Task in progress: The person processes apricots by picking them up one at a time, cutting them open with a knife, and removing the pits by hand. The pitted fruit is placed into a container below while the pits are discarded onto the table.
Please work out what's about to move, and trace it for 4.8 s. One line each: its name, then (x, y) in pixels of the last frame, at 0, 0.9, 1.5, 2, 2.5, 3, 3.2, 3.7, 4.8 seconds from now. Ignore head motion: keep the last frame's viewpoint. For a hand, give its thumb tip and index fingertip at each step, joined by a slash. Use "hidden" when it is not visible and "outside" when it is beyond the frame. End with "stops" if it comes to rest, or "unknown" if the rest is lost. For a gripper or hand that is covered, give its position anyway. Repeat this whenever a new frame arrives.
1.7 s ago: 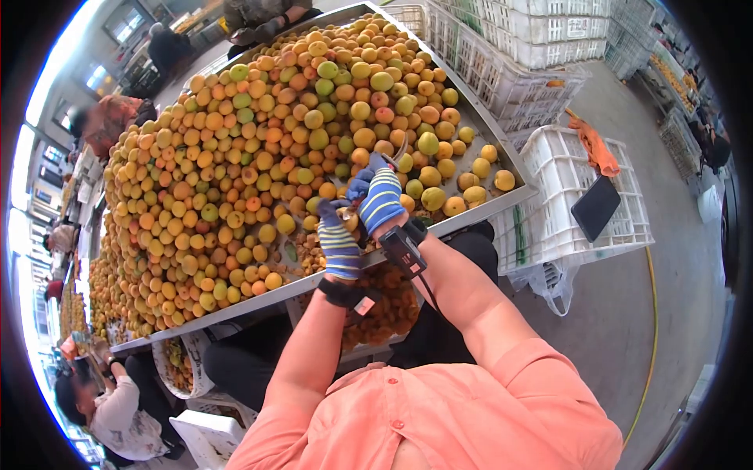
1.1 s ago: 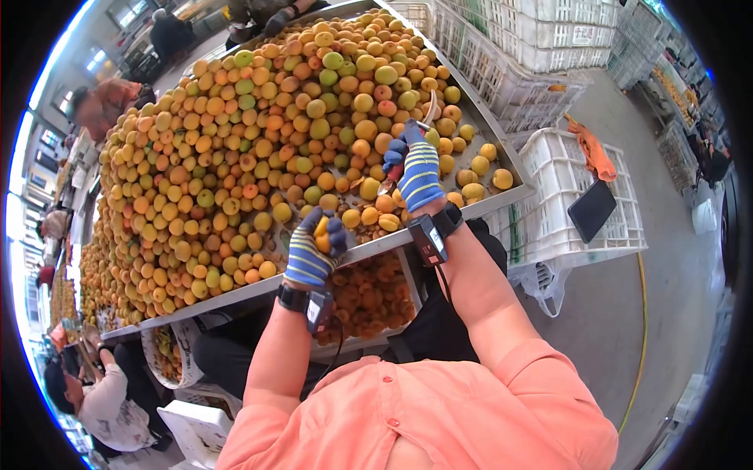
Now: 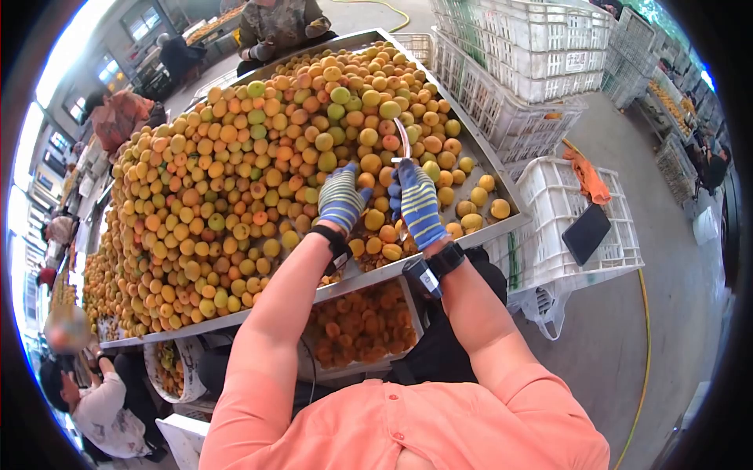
curved knife with red handle: (404, 160) (385, 173) (367, 187) (370, 187) (342, 203) (350, 201) (349, 201) (368, 183) (369, 181)
orange apricot: hidden (304, 235) (303, 252) (158, 308) (147, 356) hidden hidden hidden hidden
left hand: (365, 189)/(352, 168) (288, 235)/(310, 224) (285, 244)/(313, 239) (150, 311)/(153, 305) (137, 361)/(145, 350) (160, 393)/(168, 390) (166, 397)/(173, 396) (206, 271)/(220, 260) (325, 186)/(341, 180)
right hand: (404, 158)/(396, 174) (388, 169)/(376, 179) (368, 186)/(365, 205) (370, 189)/(367, 205) (342, 202)/(345, 219) (349, 207)/(348, 216) (346, 210)/(345, 213) (363, 196)/(372, 189) (370, 188)/(365, 200)

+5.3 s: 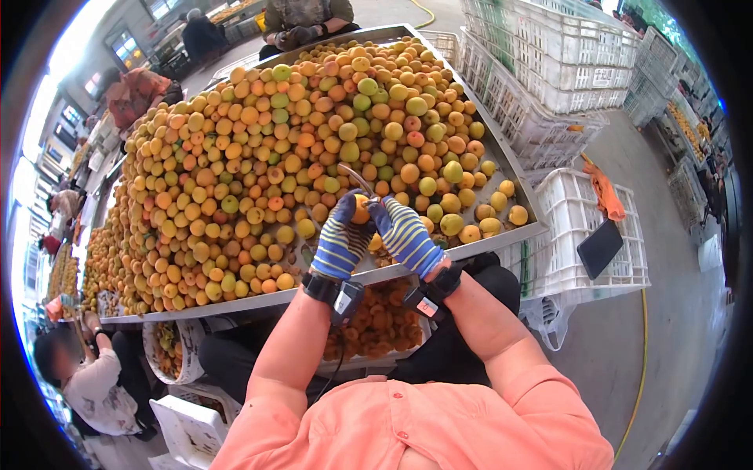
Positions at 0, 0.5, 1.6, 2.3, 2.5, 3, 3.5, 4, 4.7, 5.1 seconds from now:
curved knife with red handle: (372, 196) (373, 202) (375, 212) (371, 221) (367, 218) (366, 220) (353, 228) (387, 187) (423, 172) (435, 167)
yellow-orange apricot: (359, 208) (353, 208) (356, 206) (355, 212) (349, 212) (349, 213) (333, 218) (358, 220) (374, 242) (384, 235)
left hand: (344, 199)/(362, 195) (358, 201)/(357, 195) (335, 196)/(362, 196) (344, 201)/(359, 197) (344, 202)/(348, 194) (353, 209)/(353, 201) (328, 214)/(335, 207) (336, 223)/(351, 203) (354, 219)/(376, 226) (366, 213)/(385, 218)
right hand: (371, 208)/(377, 210) (373, 208)/(374, 218) (369, 224)/(377, 227) (367, 227)/(381, 232) (366, 227)/(378, 232) (363, 233)/(375, 236) (356, 242)/(361, 243) (376, 205)/(381, 202) (407, 169)/(405, 196) (423, 161)/(412, 181)

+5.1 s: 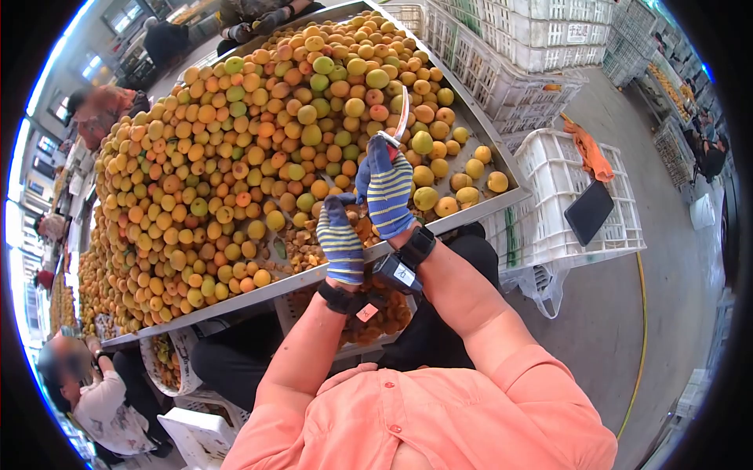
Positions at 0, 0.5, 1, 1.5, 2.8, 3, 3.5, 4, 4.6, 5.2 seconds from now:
curved knife with red handle: (394, 140) (398, 154) (397, 152) (407, 142) (358, 156) (336, 173) (325, 194) (320, 205) (308, 209) (317, 216)
yellow-orange apricot: (351, 219) (354, 209) (356, 221) (354, 300) hidden hidden hidden hidden hidden hidden
yellow-orange apricot: hidden hidden hidden hidden (317, 176) (308, 192) (311, 211) (306, 212) (291, 206) (300, 210)
left hand: (328, 198)/(350, 200) (335, 191)/(354, 197) (346, 211)/(353, 200) (345, 268)/(362, 274) (312, 178)/(316, 169) (298, 198)/(311, 176) (297, 207)/(310, 196) (313, 216)/(304, 196) (275, 210)/(290, 192) (291, 205)/(294, 189)
right hand: (379, 135)/(371, 158) (389, 144)/(382, 169) (388, 139)/(383, 165) (401, 133)/(390, 155) (355, 161)/(351, 181) (339, 187)/(336, 195) (326, 208)/(328, 208) (331, 199)/(336, 228) (316, 212)/(318, 235) (318, 229)/(326, 228)

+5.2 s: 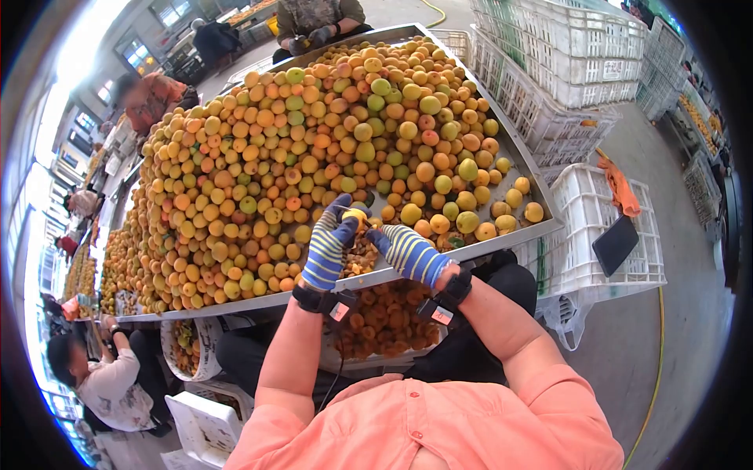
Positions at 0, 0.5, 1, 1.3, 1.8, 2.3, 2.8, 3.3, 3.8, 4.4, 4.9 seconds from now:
curved knife with red handle: (369, 227) (370, 230) (372, 226) (369, 227) (378, 225) (388, 196) (380, 208) (442, 175) (447, 177) (426, 184) (437, 175)
yellow-orange apricot: (354, 219) (354, 219) (357, 213) (360, 216) (330, 223) (375, 229) (365, 234) (400, 258) (401, 260) (399, 254) (380, 241)
left hand: (348, 213)/(350, 199) (360, 217)/(348, 196) (357, 213)/(362, 204) (351, 209)/(362, 204) (327, 219)/(338, 212) (368, 235)/(382, 213) (354, 231)/(363, 213) (382, 227)/(406, 238) (385, 225)/(408, 239) (391, 219)/(400, 228) (392, 206)/(406, 212)
right hand: (370, 238)/(376, 238) (369, 240)/(379, 239) (373, 236)/(384, 236) (370, 234)/(383, 238) (375, 238)/(388, 240) (383, 209)/(386, 214) (375, 224)/(386, 220) (426, 172)/(423, 197) (430, 173)/(425, 198) (403, 181)/(400, 199) (420, 169)/(421, 193)

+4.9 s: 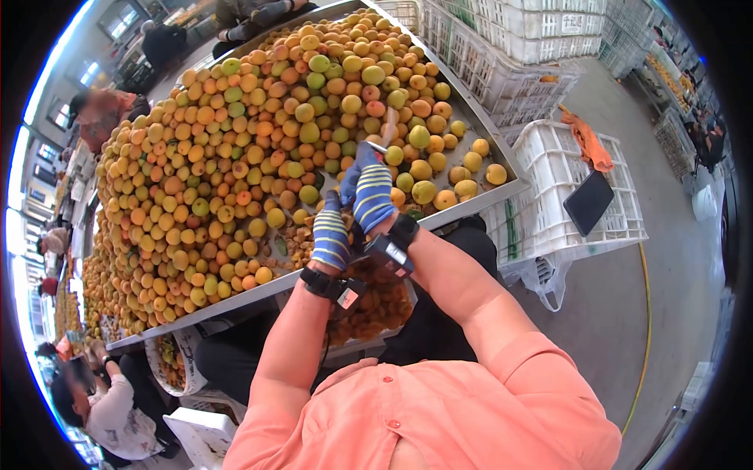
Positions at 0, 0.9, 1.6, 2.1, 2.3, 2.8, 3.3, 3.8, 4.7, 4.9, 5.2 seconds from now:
curved knife with red handle: (381, 147) (348, 152) (377, 136) (379, 138) (379, 137) (333, 179) (326, 195) (328, 196) (322, 205) (319, 212) (321, 212)
yellow-orange apricot: (331, 224) (289, 204) hidden hidden hidden hidden hidden hidden hidden hidden hidden
red-orange apricot: hidden hidden hidden hidden hidden (321, 203) (318, 207) (319, 209) (299, 205) (301, 204) (308, 207)
left hand: (338, 186)/(354, 191) (308, 190)/(305, 196) (374, 260)/(367, 248) (384, 198)/(385, 187) (383, 201)/(380, 192) (304, 203)/(321, 190) (299, 200)/(321, 200) (301, 196)/(322, 200) (277, 199)/(304, 200) (278, 200)/(306, 201) (293, 196)/(310, 201)
right hand: (362, 142)/(366, 168) (330, 172)/(344, 170) (367, 143)/(373, 157) (366, 143)/(377, 151) (367, 141)/(378, 149) (337, 189)/(332, 202) (326, 205)/(330, 203) (327, 204)/(332, 204) (325, 206)/(332, 232) (322, 220)/(326, 233) (326, 221)/(334, 225)

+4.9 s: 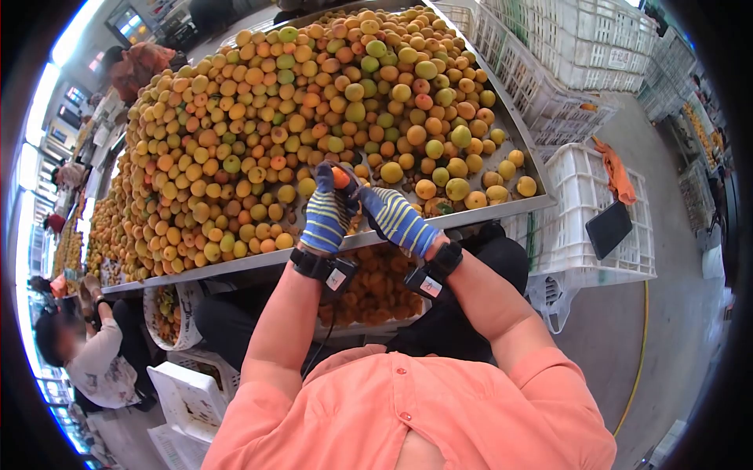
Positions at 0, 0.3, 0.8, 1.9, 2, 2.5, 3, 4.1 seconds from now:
curved knife with red handle: (359, 186) (360, 187) (363, 185) (364, 187) (363, 185) (375, 170) (368, 162) (443, 132)
red-orange apricot: (340, 176) (347, 180) (345, 175) (352, 176) (343, 176) (321, 179) (356, 190) hidden
left hand: (320, 167)/(345, 175) (335, 165)/(350, 175) (348, 170)/(356, 164) (336, 167)/(350, 161) (343, 168)/(345, 160) (323, 182)/(331, 173) (345, 187)/(355, 160) (386, 166)/(395, 176)
right hand: (362, 194)/(361, 207) (364, 196)/(369, 202) (363, 196)/(374, 198) (360, 196)/(372, 198) (360, 197)/(370, 201) (366, 187)/(376, 187) (369, 179)/(378, 175) (433, 122)/(425, 146)

